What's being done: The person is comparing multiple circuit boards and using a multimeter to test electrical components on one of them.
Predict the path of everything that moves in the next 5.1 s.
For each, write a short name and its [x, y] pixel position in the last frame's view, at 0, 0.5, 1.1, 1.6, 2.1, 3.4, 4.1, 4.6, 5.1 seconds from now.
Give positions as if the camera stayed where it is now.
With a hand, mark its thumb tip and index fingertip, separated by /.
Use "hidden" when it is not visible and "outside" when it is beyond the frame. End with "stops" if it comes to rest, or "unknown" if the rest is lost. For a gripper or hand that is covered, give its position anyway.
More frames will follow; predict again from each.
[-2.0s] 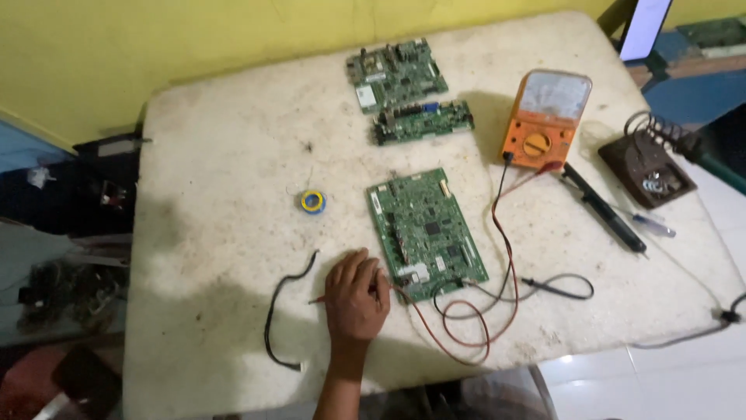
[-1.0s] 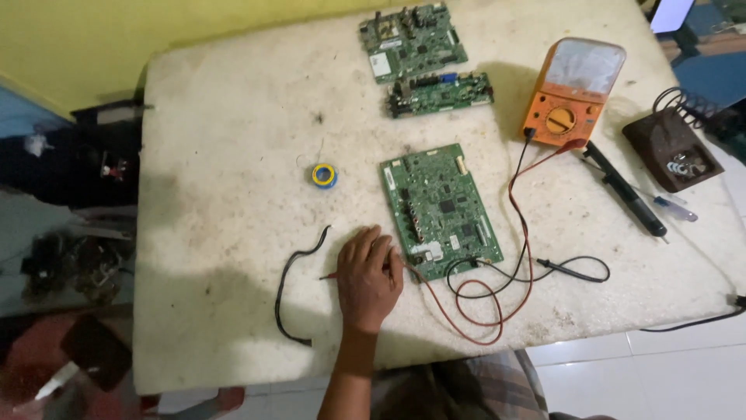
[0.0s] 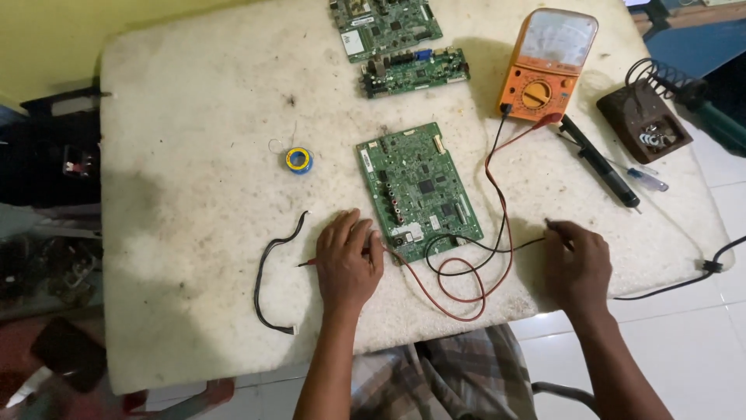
large green circuit board: [417, 192] [418, 193] [425, 186] [425, 186] [425, 186] [403, 179] [413, 154] stops
red multimeter probe: [340, 254] [340, 254] [340, 254] [340, 254] [340, 254] [340, 254] [346, 234] [347, 245] [306, 110]
black multimeter probe: [564, 238] [497, 233] [533, 241] [537, 260] [517, 247] [483, 204] [485, 186] [482, 185] [502, 154]
left hand: [377, 231]/[370, 222] [377, 232]/[370, 222] [375, 232]/[370, 223] [375, 232]/[372, 223] [378, 203]/[373, 190] [355, 230]/[344, 216] [369, 207]/[356, 191] [339, 264]/[345, 242] [314, 127]/[307, 122]
right hand: [548, 233]/[557, 229] [475, 236]/[484, 217] [494, 247]/[512, 228] [510, 268]/[515, 250] [496, 243]/[498, 232] [447, 214]/[472, 195] [451, 188]/[479, 176] [447, 184]/[478, 176] [497, 147]/[483, 136]

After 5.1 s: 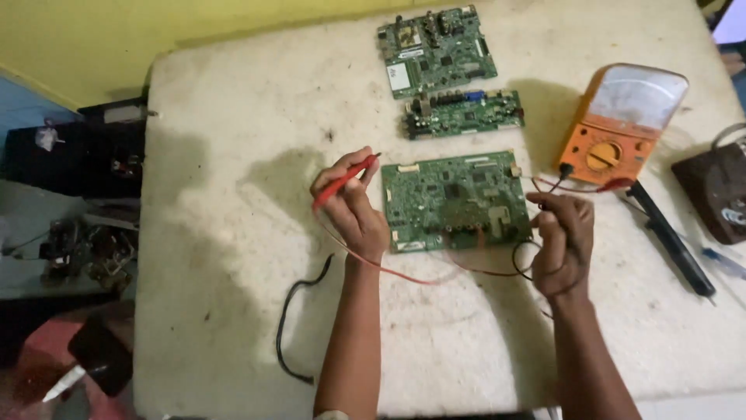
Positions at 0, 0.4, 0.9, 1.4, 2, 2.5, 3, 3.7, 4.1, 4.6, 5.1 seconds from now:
large green circuit board: [455, 201] [455, 201] [451, 206] [444, 194] [441, 186] [415, 222] [414, 221] [416, 223] [430, 223] stops
red multimeter probe: [345, 180] [328, 147] [347, 153] [357, 160] [341, 153] [326, 172] [339, 186] [328, 208] [339, 192] [337, 215] [337, 226]
black multimeter probe: [552, 217] [528, 163] [543, 176] [543, 177] [528, 170] [508, 206] [521, 198] [509, 218] [519, 265] [510, 315] [504, 318]
left hand: [351, 181]/[344, 174] [340, 160]/[331, 149] [363, 176]/[359, 171] [368, 176]/[365, 175] [362, 164]/[354, 159] [347, 171]/[346, 165] [352, 191]/[352, 183] [334, 213]/[337, 214] [347, 187]/[350, 185] [350, 191]/[352, 182] [355, 200]/[347, 195]
right hand: [549, 213]/[533, 196] [537, 147]/[521, 151] [523, 172]/[527, 161] [520, 174]/[521, 162] [506, 177]/[508, 156] [481, 221]/[489, 207] [522, 203]/[493, 190] [516, 217]/[500, 212] [521, 275]/[506, 254] [498, 309]/[498, 302] [482, 310]/[488, 303]

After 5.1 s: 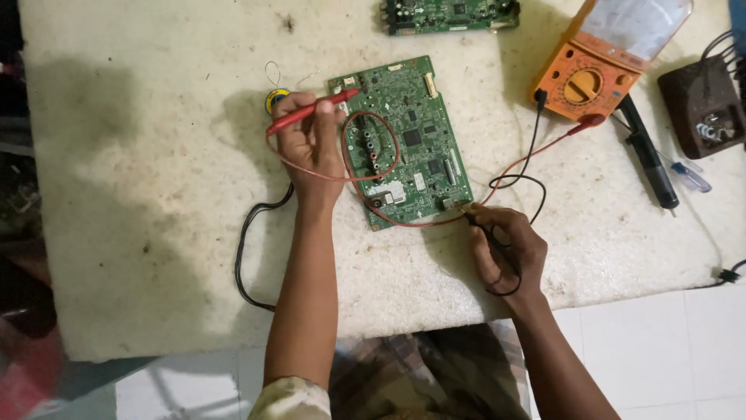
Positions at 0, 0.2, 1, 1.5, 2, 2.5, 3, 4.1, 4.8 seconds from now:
red multimeter probe: [315, 108] [325, 108] [386, 89] [403, 109] [359, 122] [332, 95] [403, 95] [429, 107] [427, 109]
black multimeter probe: [491, 236] [490, 238] [483, 239] [482, 235] [482, 238] [471, 235] [481, 243] stops
left hand: [327, 101]/[316, 96] [335, 103]/[324, 97] [404, 82]/[387, 88] [410, 103]/[412, 85] [373, 103]/[366, 82] [337, 92]/[341, 71] [419, 85]/[408, 48] [441, 103]/[437, 84] [441, 104]/[440, 87]

